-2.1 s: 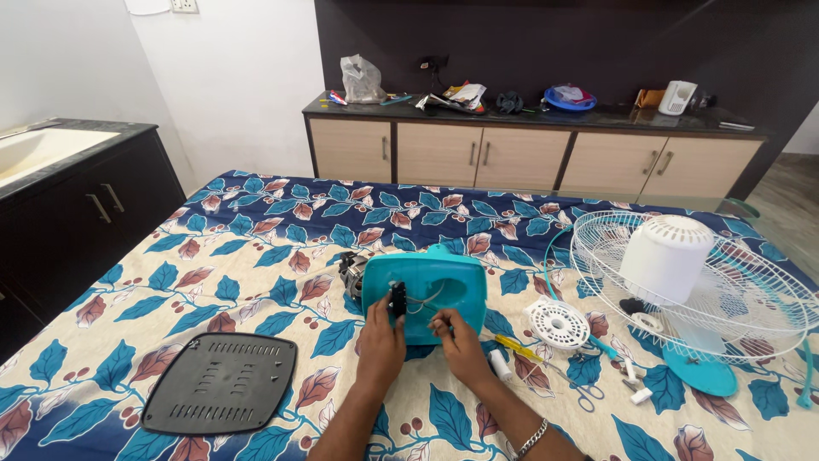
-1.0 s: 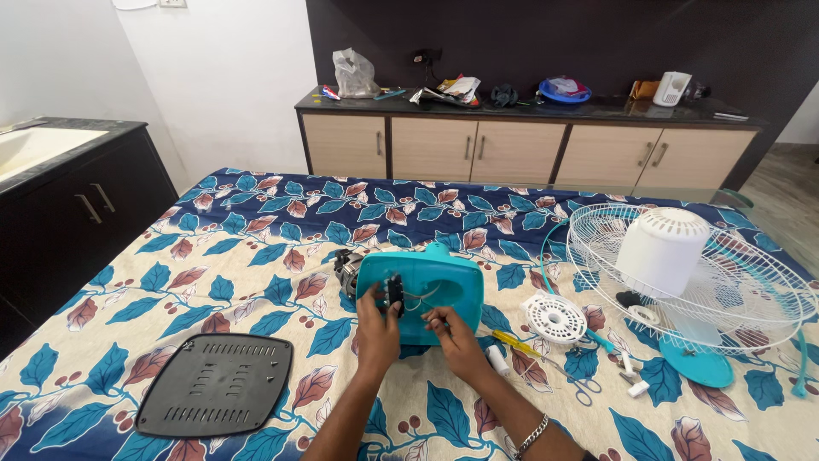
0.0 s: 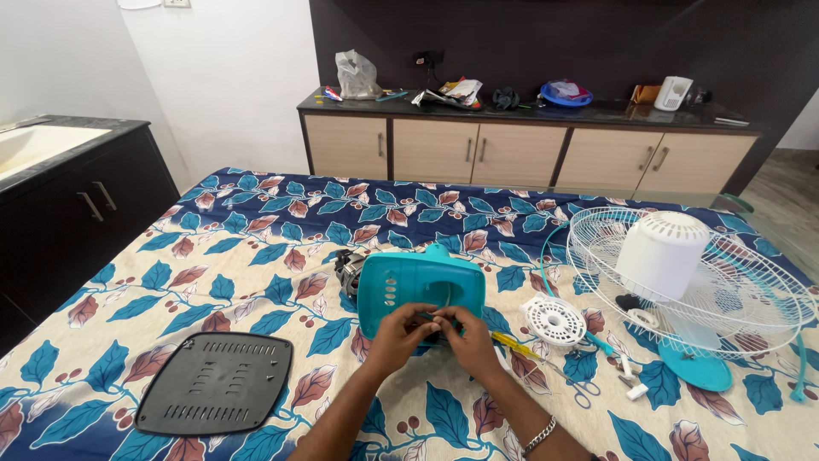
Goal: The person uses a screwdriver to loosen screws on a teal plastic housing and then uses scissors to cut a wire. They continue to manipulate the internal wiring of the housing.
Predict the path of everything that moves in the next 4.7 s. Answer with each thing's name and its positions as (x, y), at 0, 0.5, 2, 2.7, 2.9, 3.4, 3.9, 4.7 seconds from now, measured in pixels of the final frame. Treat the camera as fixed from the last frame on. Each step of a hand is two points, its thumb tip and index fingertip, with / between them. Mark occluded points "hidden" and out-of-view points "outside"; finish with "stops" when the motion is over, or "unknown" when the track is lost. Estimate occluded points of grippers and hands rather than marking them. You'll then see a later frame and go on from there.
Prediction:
left hand: (435, 324)/(436, 307) (420, 320)/(424, 316) (418, 324)/(423, 307) (420, 328)/(420, 332) (424, 323)/(423, 320) (420, 327)/(426, 320) (424, 327)/(421, 321) (423, 334)/(421, 337)

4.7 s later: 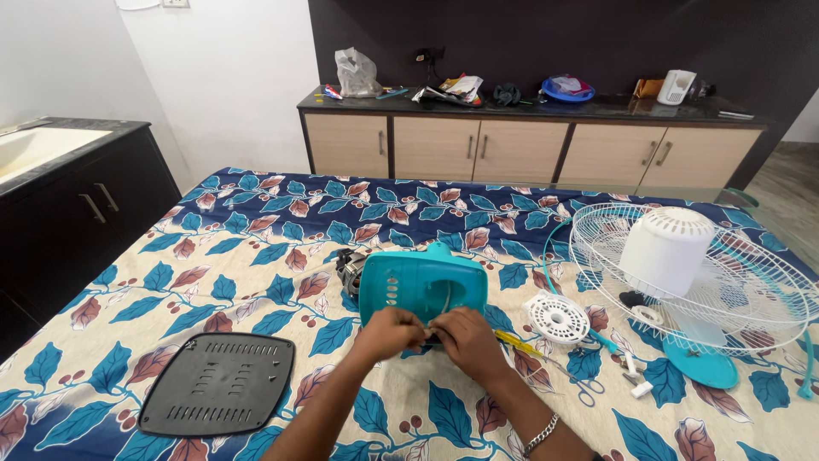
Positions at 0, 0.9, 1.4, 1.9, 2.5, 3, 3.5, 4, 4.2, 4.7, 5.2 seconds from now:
left hand: (425, 333)/(423, 336) (422, 331)/(420, 332) (420, 326)/(429, 316) (422, 329)/(422, 330) (421, 326)/(430, 320) (427, 328)/(421, 313) (414, 324)/(426, 319) (422, 326)/(422, 310) (419, 318)/(426, 312) (416, 315)/(425, 313) (423, 310)/(422, 314)
right hand: (436, 331)/(436, 324) (435, 330)/(435, 323) (441, 321)/(441, 316) (435, 329)/(434, 323) (440, 322)/(439, 319) (439, 324)/(439, 319) (438, 323)/(437, 320) (437, 323)/(439, 318) (446, 314)/(444, 314) (434, 321)/(436, 317) (434, 323)/(435, 316)

